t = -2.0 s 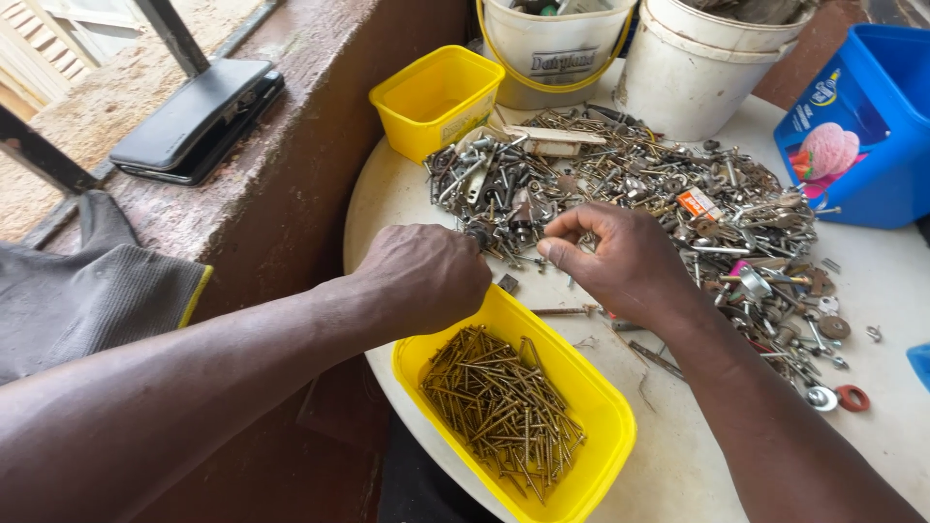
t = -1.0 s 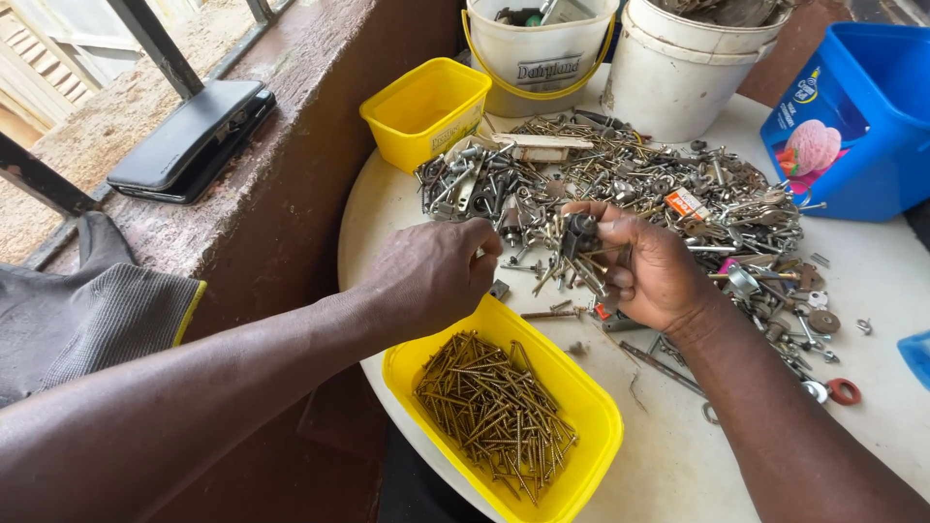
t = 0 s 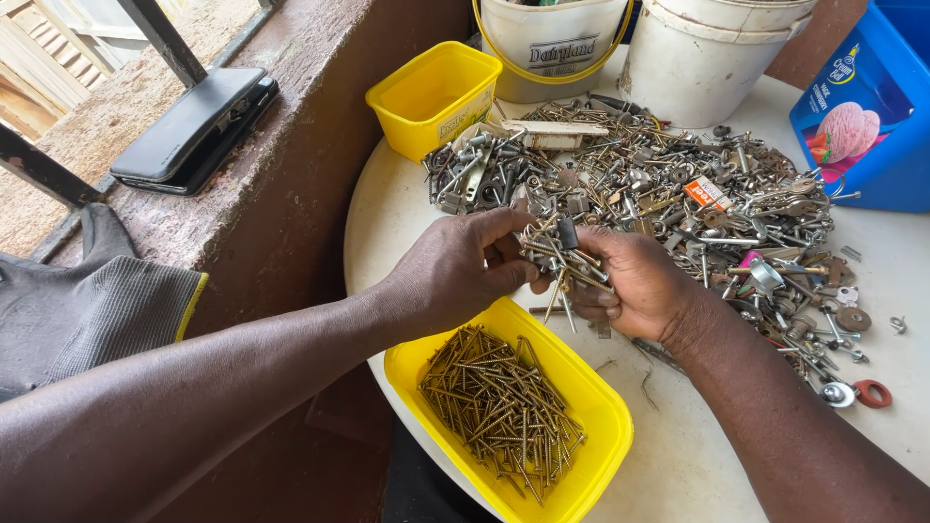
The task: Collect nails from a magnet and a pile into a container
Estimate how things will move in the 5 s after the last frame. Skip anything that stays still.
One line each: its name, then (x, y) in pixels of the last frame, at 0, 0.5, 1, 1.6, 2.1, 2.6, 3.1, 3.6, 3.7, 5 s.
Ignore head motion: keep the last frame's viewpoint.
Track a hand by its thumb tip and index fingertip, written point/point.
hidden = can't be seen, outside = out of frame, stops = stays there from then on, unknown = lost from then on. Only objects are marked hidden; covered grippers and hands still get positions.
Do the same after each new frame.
magnet covered with nails and metal bits: (559, 251) (550, 251) (537, 248) (529, 233) (523, 234) (524, 237) (531, 235) (529, 236) (524, 233) (522, 240)
small bunch of brass nails: hidden hidden hidden hidden (620, 250) (614, 231) (610, 226) (596, 233) (582, 227) (499, 419)
left hand: (535, 276)/(544, 231) (530, 262)/(518, 230) (531, 255)/(519, 229) (527, 244)/(508, 214) (522, 248)/(506, 223) (518, 252)/(506, 213) (529, 247)/(513, 217) (523, 246)/(508, 221) stops
right hand: (565, 233)/(541, 256) (576, 203)/(534, 247) (616, 196)/(587, 232) (629, 235)/(583, 216) (565, 237)/(562, 225) (573, 259)/(563, 229) (578, 233)/(572, 224) (576, 232)/(574, 221) (610, 214)/(603, 200) (540, 394)/(504, 335)

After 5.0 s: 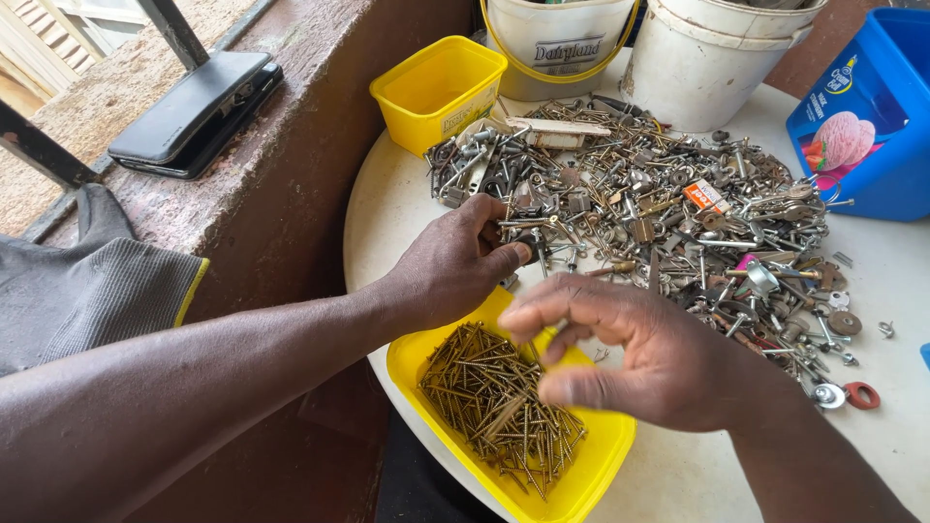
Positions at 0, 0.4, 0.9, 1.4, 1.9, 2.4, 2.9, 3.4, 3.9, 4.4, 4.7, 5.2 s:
magnet covered with nails and metal bits: (525, 238) (532, 247) (533, 244) (534, 245) (540, 249) (531, 253) (528, 248) (528, 247) (530, 262) stops
small bunch of brass nails: hidden hidden (612, 241) (605, 246) (615, 243) hidden hidden hidden hidden hidden hidden (568, 247)
small flat brown metal piece: hidden hidden hidden hidden hidden (610, 220) (612, 255) hidden hidden hidden hidden hidden
left hand: (526, 246)/(510, 222) (531, 262)/(525, 228) (527, 263)/(523, 222) (529, 267)/(524, 228) (530, 271)/(535, 223) (526, 271)/(533, 227) (524, 259)/(529, 222) (533, 254)/(527, 222) (537, 274)/(540, 241) (536, 270)/(538, 243) (535, 267)/(538, 239) (532, 263)/(535, 237)
right hand: (545, 393)/(510, 332) (566, 251)/(561, 236) (574, 255)/(571, 237) (566, 248)/(568, 245) (576, 234)/(565, 222) (636, 212)/(630, 204) (632, 237)/(617, 231) (577, 291)/(558, 280) (572, 270)/(545, 237) (560, 274)/(561, 257) (557, 281)/(557, 255) (583, 242)/(580, 229)

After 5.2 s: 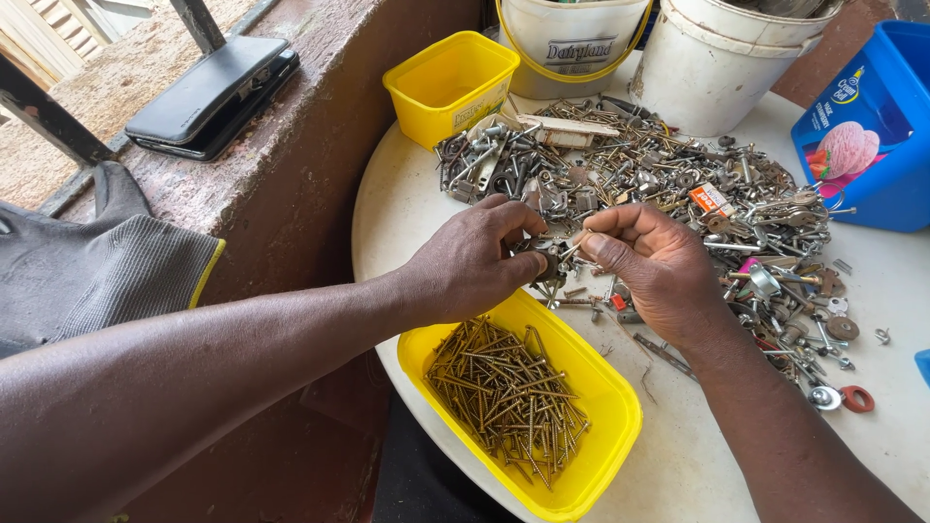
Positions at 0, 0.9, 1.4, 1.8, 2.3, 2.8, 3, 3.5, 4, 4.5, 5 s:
magnet covered with nails and metal bits: (545, 260) (543, 258) (545, 260) (542, 257) (548, 253) (559, 245) (560, 239) (549, 229) (551, 230) (555, 244) (553, 237)
small bunch of brass nails: (577, 244) (631, 250) (615, 242) (583, 325) hidden hidden hidden hidden hidden hidden hidden
small bunch of brass nails: hidden hidden hidden hidden hidden hidden hidden hidden hidden (601, 230) (637, 243)
left hand: (543, 257)/(545, 232) (540, 265)/(551, 237) (544, 268)/(553, 239) (537, 266)/(551, 238) (537, 262)/(553, 234) (532, 254)/(566, 202) (548, 271)/(553, 205) (549, 249)/(554, 195) (542, 248)/(559, 190) (537, 262)/(568, 216) (539, 256)/(566, 202)
right hand: (592, 239)/(589, 227) (586, 264)/(574, 251) (599, 239)/(584, 248) (543, 359)/(542, 328) (625, 226)/(608, 222) (553, 293)/(553, 228) (558, 283)/(571, 217) (579, 262)/(573, 224) (609, 229)/(597, 218) (617, 213)/(604, 216) (608, 260)/(595, 248)

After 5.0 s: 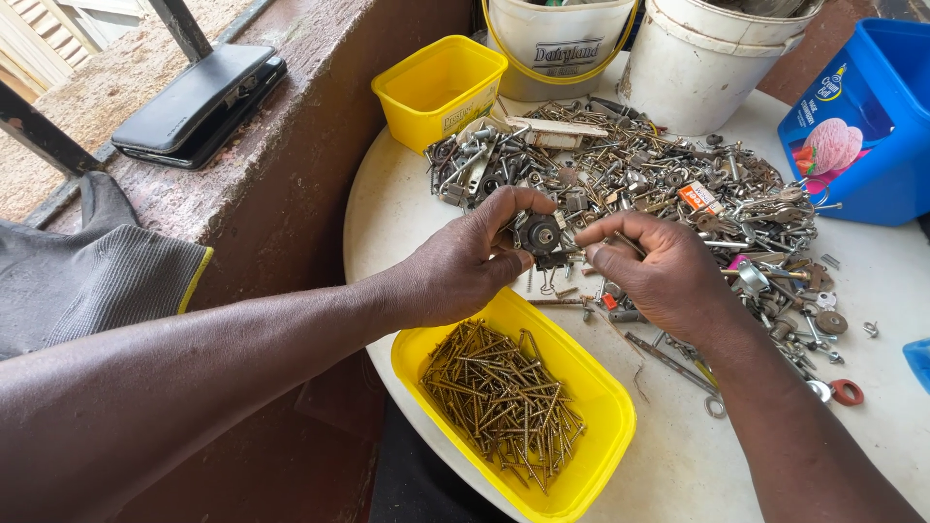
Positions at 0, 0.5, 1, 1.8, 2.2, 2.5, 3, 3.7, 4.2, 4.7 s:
magnet covered with nails and metal bits: (541, 237) (532, 232) (535, 241) (528, 243) (535, 237) (535, 241) (528, 252) (526, 260) stops
small bunch of brass nails: (625, 241) (576, 238) (605, 249) (599, 250) (597, 250) (597, 252) (595, 259) (591, 270) (492, 373) hidden
left hand: (526, 255)/(552, 202) (518, 251)/(540, 201) (539, 263)/(553, 203) (524, 273)/(543, 203) (521, 251)/(536, 193) (534, 272)/(540, 202) (529, 282)/(547, 194) (534, 289)/(545, 231) (540, 288)/(545, 236) (543, 292)/(551, 226)
right hand: (596, 259)/(584, 247) (612, 239)/(595, 234) (625, 234)/(615, 226) (573, 239)/(551, 246) (560, 248)/(556, 248) (552, 250)/(554, 239) (600, 225)/(569, 224) (590, 279)/(572, 276) (521, 369)/(496, 329) (545, 273)/(540, 248)

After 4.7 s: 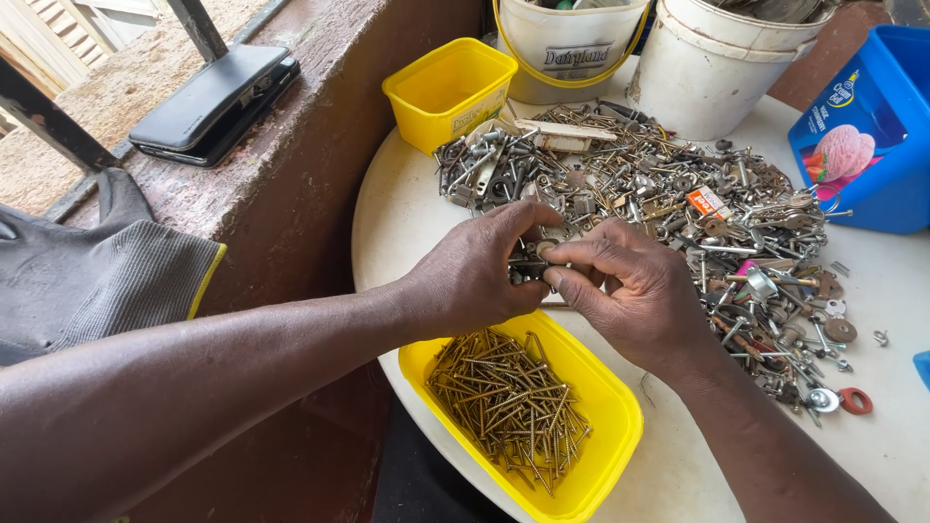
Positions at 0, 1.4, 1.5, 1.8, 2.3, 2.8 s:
magnet covered with nails and metal bits: (532, 260) (542, 247) (544, 247) (556, 246) (583, 247) (661, 256)
left hand: (550, 294)/(560, 227) (539, 231)/(551, 214) (542, 232)/(555, 214) (545, 213)/(561, 204) (543, 246)/(558, 225) (515, 253)/(564, 228)
right hand: (552, 275)/(548, 249) (565, 274)/(559, 227) (555, 275)/(548, 226) (574, 260)/(562, 227) (604, 231)/(593, 245) (689, 256)/(688, 243)

